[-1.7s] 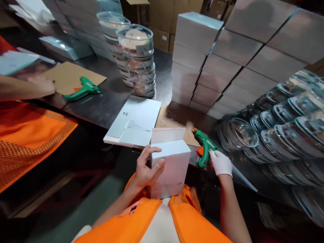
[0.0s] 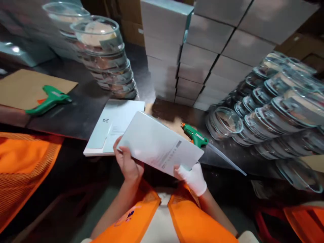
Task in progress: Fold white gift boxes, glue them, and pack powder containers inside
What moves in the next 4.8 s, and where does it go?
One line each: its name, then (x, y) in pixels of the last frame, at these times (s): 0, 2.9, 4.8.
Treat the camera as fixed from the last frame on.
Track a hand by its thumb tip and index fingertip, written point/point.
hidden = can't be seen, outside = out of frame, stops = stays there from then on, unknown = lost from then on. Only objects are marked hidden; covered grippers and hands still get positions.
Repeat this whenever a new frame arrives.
white gift box: (159, 145) (175, 146) (158, 168)
green hot glue gun: (195, 136) (195, 136) (206, 137)
clear round powder container: (228, 122) (170, 144) hidden
left hand: (117, 146)/(120, 139) (162, 167)/(151, 141) (154, 160)/(152, 154)
right hand: (182, 166)/(180, 165) (219, 156)/(209, 145) (196, 155)/(201, 153)

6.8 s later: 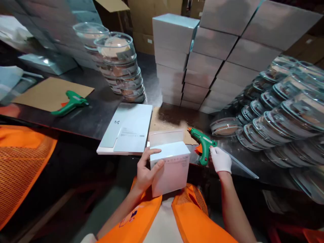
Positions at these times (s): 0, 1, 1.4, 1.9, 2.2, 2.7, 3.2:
white gift box: (170, 167) (174, 173) (175, 173) (170, 148) (179, 21) (182, 5) (179, 10)
left hand: (163, 160)/(160, 154) (170, 162)/(171, 162) (166, 160)/(167, 160) (123, 139)/(130, 132) (115, 153)/(126, 146) (101, 166)/(114, 161) (118, 158)/(124, 157)
right hand: (207, 144)/(208, 151) (186, 166)/(180, 158) (197, 165)/(193, 156) (185, 159)/(182, 159) (183, 58)/(188, 11) (185, 20)/outside (232, 111)/(228, 110)

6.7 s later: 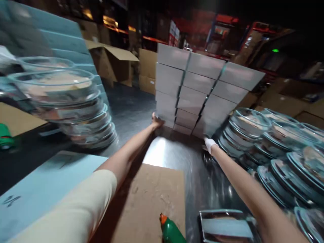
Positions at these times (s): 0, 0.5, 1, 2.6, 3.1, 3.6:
stack of clear powder containers: (240, 134) (232, 140) (227, 147) (98, 77) (73, 61) (59, 63)

